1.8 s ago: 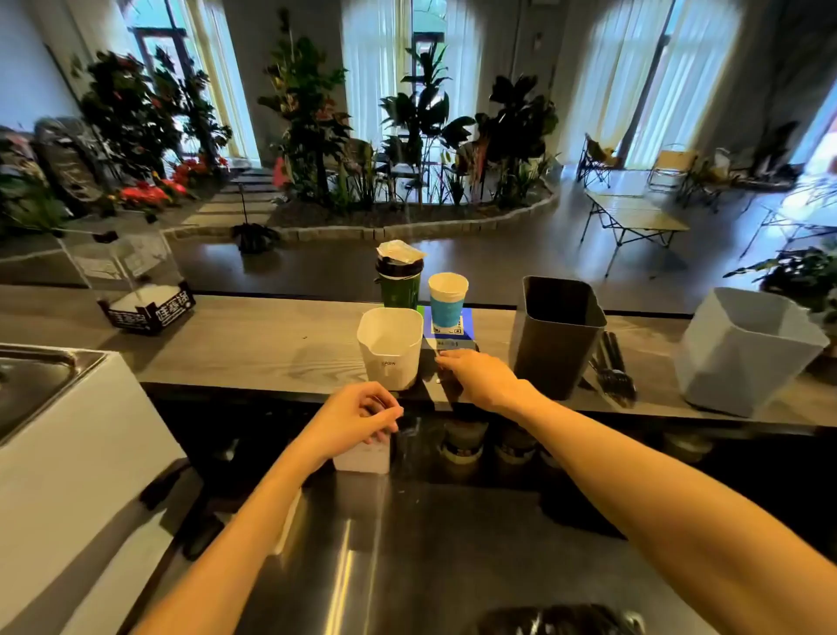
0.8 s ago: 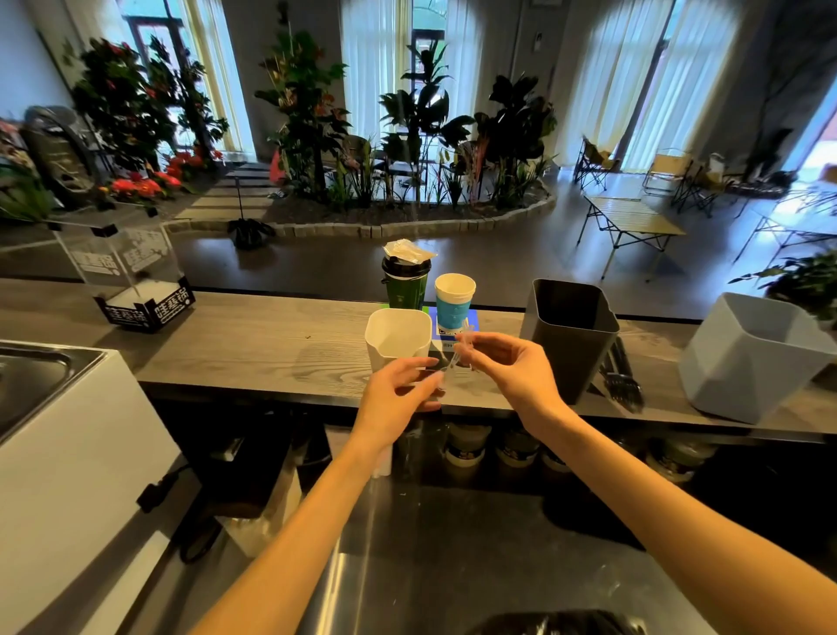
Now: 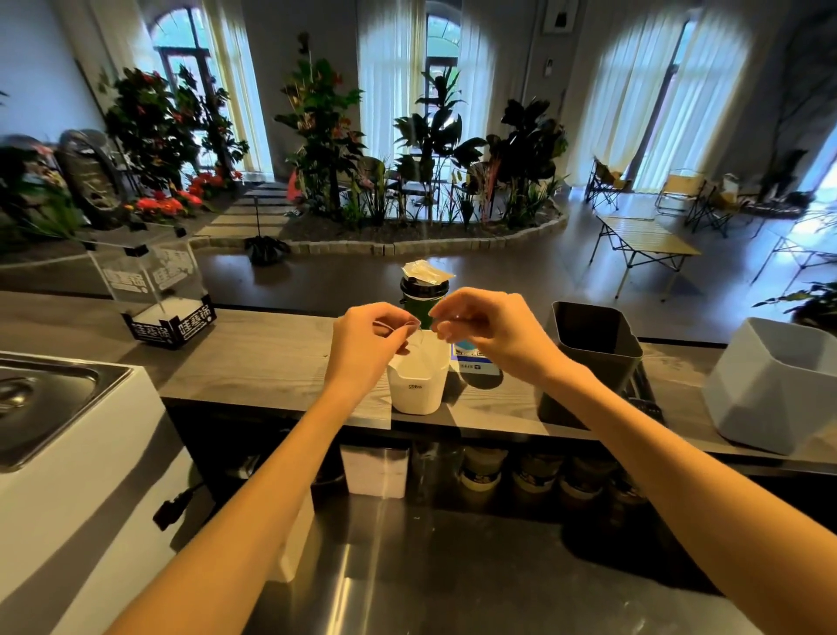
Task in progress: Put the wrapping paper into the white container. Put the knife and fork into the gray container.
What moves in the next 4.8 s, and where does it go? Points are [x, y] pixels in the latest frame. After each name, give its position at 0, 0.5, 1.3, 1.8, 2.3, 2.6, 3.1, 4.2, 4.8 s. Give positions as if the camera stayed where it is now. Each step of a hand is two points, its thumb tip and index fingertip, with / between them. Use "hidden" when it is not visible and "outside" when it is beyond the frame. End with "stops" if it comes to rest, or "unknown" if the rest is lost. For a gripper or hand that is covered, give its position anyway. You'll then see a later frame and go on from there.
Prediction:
small clear wrapper: [422, 334] [414, 357] hidden hidden hidden hidden hidden hidden hidden
small bunch of black plastic cutlery: [645, 399] [645, 399] [645, 399] [645, 385] [669, 411] [763, 465] [816, 489] outside [724, 439]
plastic utensil in clear sleeve: hidden hidden hidden hidden hidden hidden hidden outside [759, 452]
left hand: [410, 326]/[413, 318] [412, 357]/[413, 351] [575, 452]/[569, 446] [648, 446]/[639, 447] [659, 452]/[655, 443] [697, 476]/[727, 413] [777, 515]/[793, 538] outside [713, 429]/[714, 468]
right hand: [445, 332]/[439, 315] [417, 356]/[422, 347] [653, 449]/[656, 436] [622, 404]/[658, 389] [683, 435]/[674, 431] [743, 477]/[754, 497] outside/[819, 458] outside [780, 387]/[749, 374]

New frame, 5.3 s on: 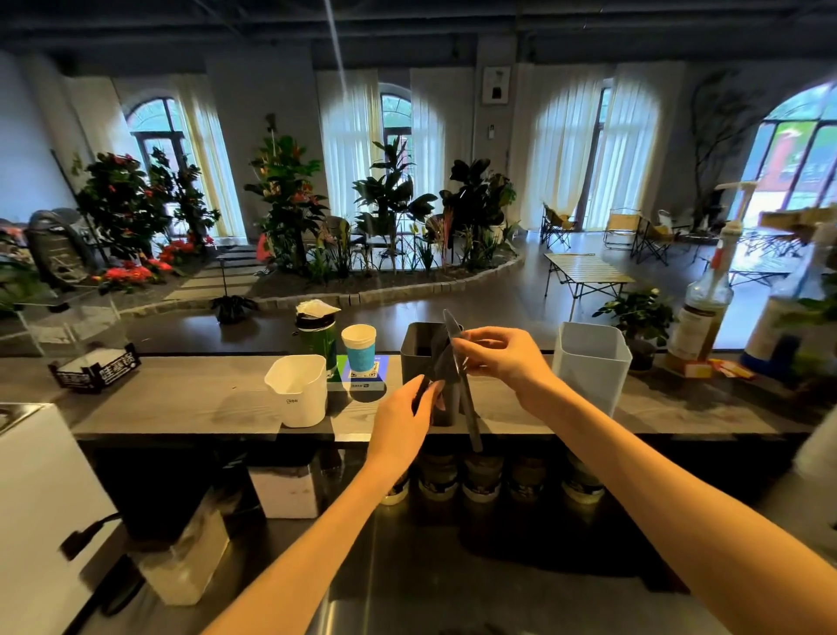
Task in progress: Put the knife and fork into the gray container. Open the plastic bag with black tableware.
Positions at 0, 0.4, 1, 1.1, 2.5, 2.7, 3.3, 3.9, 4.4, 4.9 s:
small bunch of black plastic cutlery: [434, 380] [367, 365] [395, 343] [425, 342] hidden hidden hidden hidden hidden hidden
plastic utensil in clear sleeve: [466, 386] [452, 311] hidden hidden hidden hidden hidden hidden hidden hidden
left hand: [434, 386]/[437, 393] [372, 370]/[380, 380] [396, 350]/[409, 370] [426, 344]/[436, 366] [530, 471]/[536, 468] [502, 575]/[507, 575] outside outside outside outside
right hand: [455, 345]/[458, 342] [484, 269]/[485, 265] [440, 314]/[445, 310] [443, 322]/[443, 305] [580, 467]/[579, 462] [562, 564]/[560, 564] outside outside outside outside

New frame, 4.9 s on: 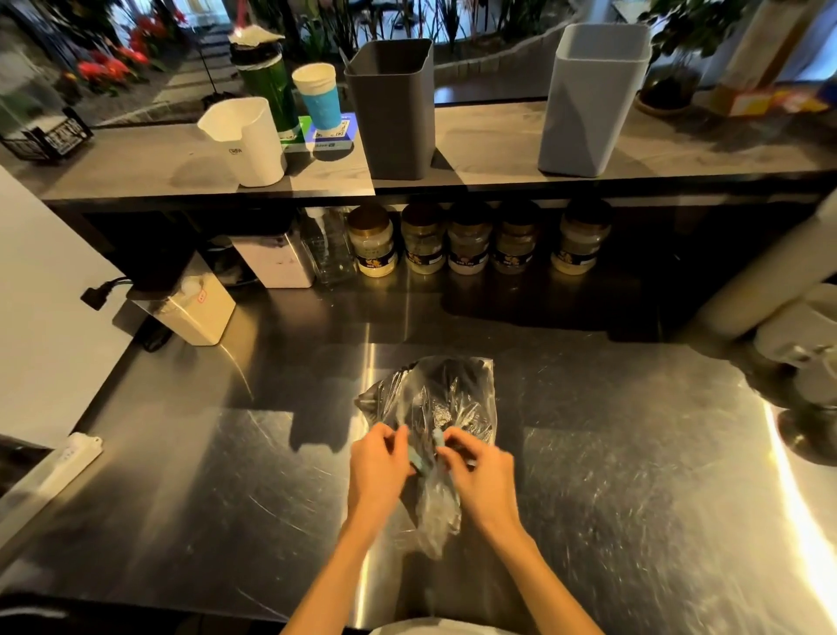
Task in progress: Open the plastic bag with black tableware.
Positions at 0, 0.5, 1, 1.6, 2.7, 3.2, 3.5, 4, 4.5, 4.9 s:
clear plastic bag of black forks: [432, 419] [437, 419] [442, 421] [460, 444] [460, 444] [453, 430] [447, 404] [442, 400] [438, 390] [445, 399]
light blue bag clip: [421, 461] [450, 479] [485, 526] [522, 426] [598, 450] [627, 443] stops
left hand: [402, 430]/[403, 449] [410, 457]/[394, 461] [430, 504]/[429, 502] [473, 397]/[472, 389] [499, 417]/[496, 404] [430, 440]/[406, 442] [425, 420]/[408, 411] [404, 436]/[401, 432] [412, 413]/[397, 418] [442, 459]/[451, 445]
right hand: [442, 448]/[434, 441] [492, 436]/[480, 433] [505, 453]/[488, 471] [504, 419]/[513, 396] [593, 465]/[596, 462] [483, 446]/[489, 463] [485, 427]/[486, 446] [475, 446]/[482, 453] [490, 424]/[486, 425] [476, 458]/[477, 402]

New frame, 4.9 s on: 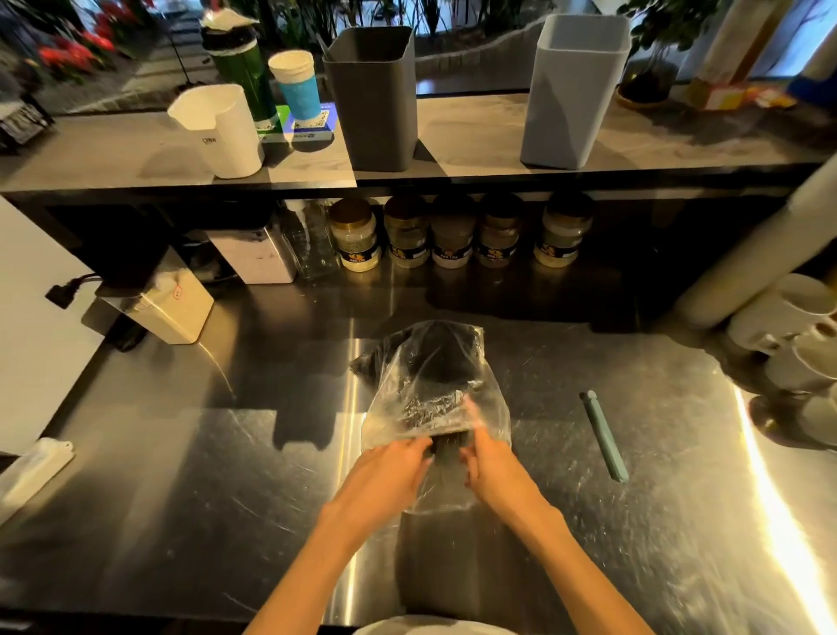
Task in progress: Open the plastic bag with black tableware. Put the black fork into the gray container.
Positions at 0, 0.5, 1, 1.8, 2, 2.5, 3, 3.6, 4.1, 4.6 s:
bunch of black plastic forks: hidden hidden hidden [469, 356] [477, 344] [479, 316] [475, 309] [467, 305] [459, 300] [468, 269]
left hand: [429, 453]/[438, 439] [406, 385]/[392, 320] [406, 358]/[407, 327] [437, 356]/[443, 331] [475, 376]/[467, 324] [472, 357]/[477, 323] [482, 309]/[500, 330] [473, 298]/[502, 302] [471, 285]/[492, 305] [506, 308]/[493, 316]
right hand: [462, 451]/[463, 395] [452, 396]/[445, 375] [439, 409]/[417, 367] [462, 359]/[462, 339] [472, 344]/[472, 327] [479, 298]/[481, 289] [505, 271]/[493, 264] [488, 263]/[481, 267] [479, 260]/[487, 250] [463, 247]/[454, 241]

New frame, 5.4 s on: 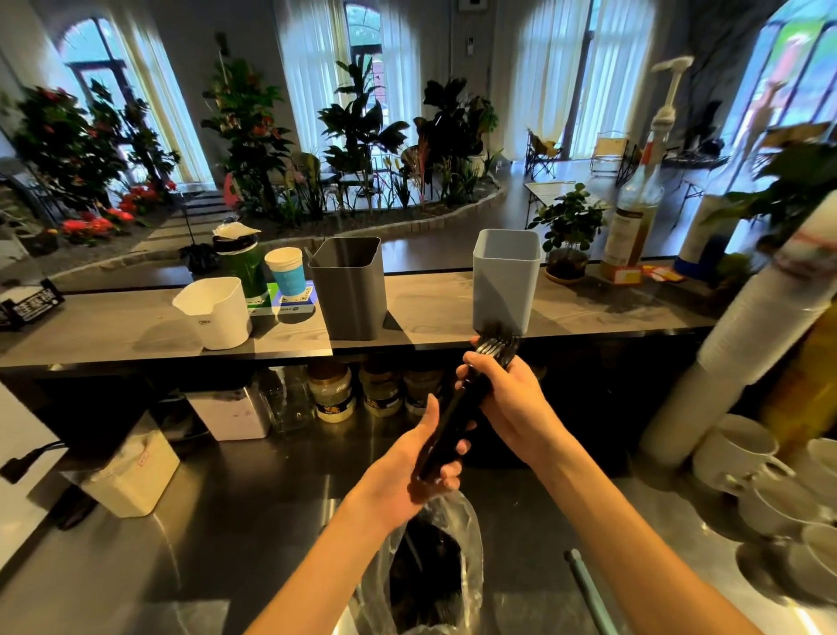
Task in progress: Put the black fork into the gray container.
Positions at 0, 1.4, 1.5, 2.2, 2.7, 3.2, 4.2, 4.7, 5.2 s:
clear plastic bag of black forks: [425, 566] [425, 566] [425, 566] [425, 566] [408, 544] [408, 549] [403, 583] stops
bunch of black plastic forks: [463, 403] [522, 222] [519, 225] [484, 249] stops
bunch of black plastic forks: hidden hidden hidden hidden hidden hidden [468, 557] [408, 505] [394, 494]
single black plastic fork: hidden hidden hidden hidden hidden hidden [540, 567] [547, 474] [465, 466]
left hand: [448, 404]/[481, 435] [467, 227]/[477, 228] [468, 212]/[479, 216] [442, 346]/[451, 357] [380, 557]/[378, 540] [368, 536]/[390, 528] [448, 578]/[447, 588] [413, 516]/[439, 515] [407, 513]/[425, 505]
right hand: [465, 357]/[463, 347] [494, 203]/[501, 207] [486, 215]/[493, 213] [490, 324]/[490, 328] [421, 574]/[433, 540] [400, 579]/[403, 561] [464, 511]/[462, 547] [537, 458]/[497, 473] [480, 501]/[474, 485]

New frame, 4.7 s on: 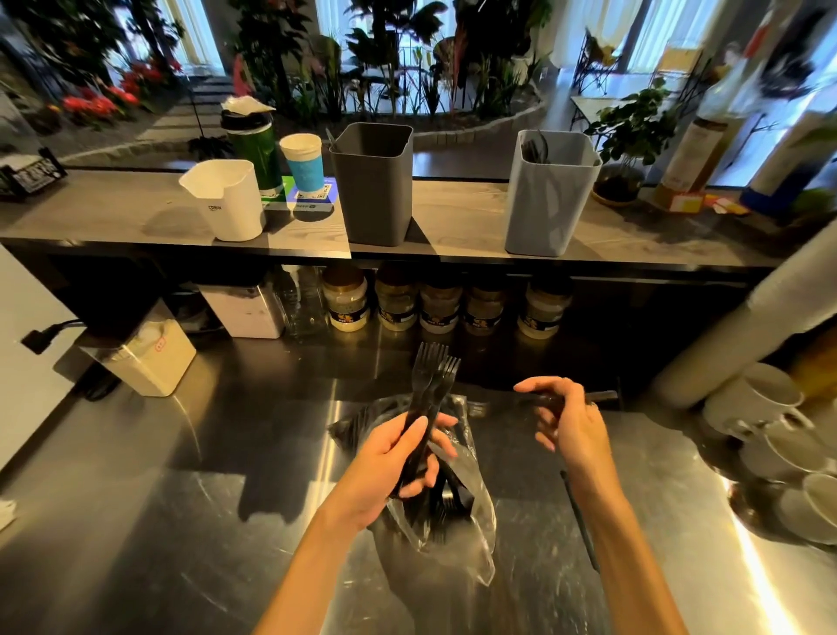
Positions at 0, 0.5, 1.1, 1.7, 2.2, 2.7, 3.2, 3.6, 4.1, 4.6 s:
clear plastic bag of black forks: [425, 484] [425, 484] [425, 484] [425, 484] [425, 484] [425, 484] [425, 484] [425, 484] [425, 484] [418, 451]
bunch of black plastic forks: [424, 412] [410, 400] [409, 407] [429, 397] [439, 377] [492, 263] [601, 50] [561, 139] [544, 141] [544, 141]
single black plastic fork: [569, 398] [485, 382] hidden hidden hidden hidden hidden hidden hidden hidden
left hand: [427, 423]/[452, 425] [420, 420]/[438, 415] [412, 406]/[431, 435] [428, 416]/[448, 409] [427, 372]/[456, 408] [478, 258]/[491, 299] [535, 83]/[576, 71] [539, 122]/[557, 117] [467, 335]/[462, 351] [401, 467]/[410, 427]
right hand: [560, 382]/[517, 392] [497, 416]/[492, 401] [439, 427]/[447, 427] [444, 378]/[444, 354] [441, 353]/[434, 345] [493, 236]/[481, 233] [614, 17]/outside [572, 150]/[582, 116] [477, 360]/[477, 366] [446, 484]/[453, 449]

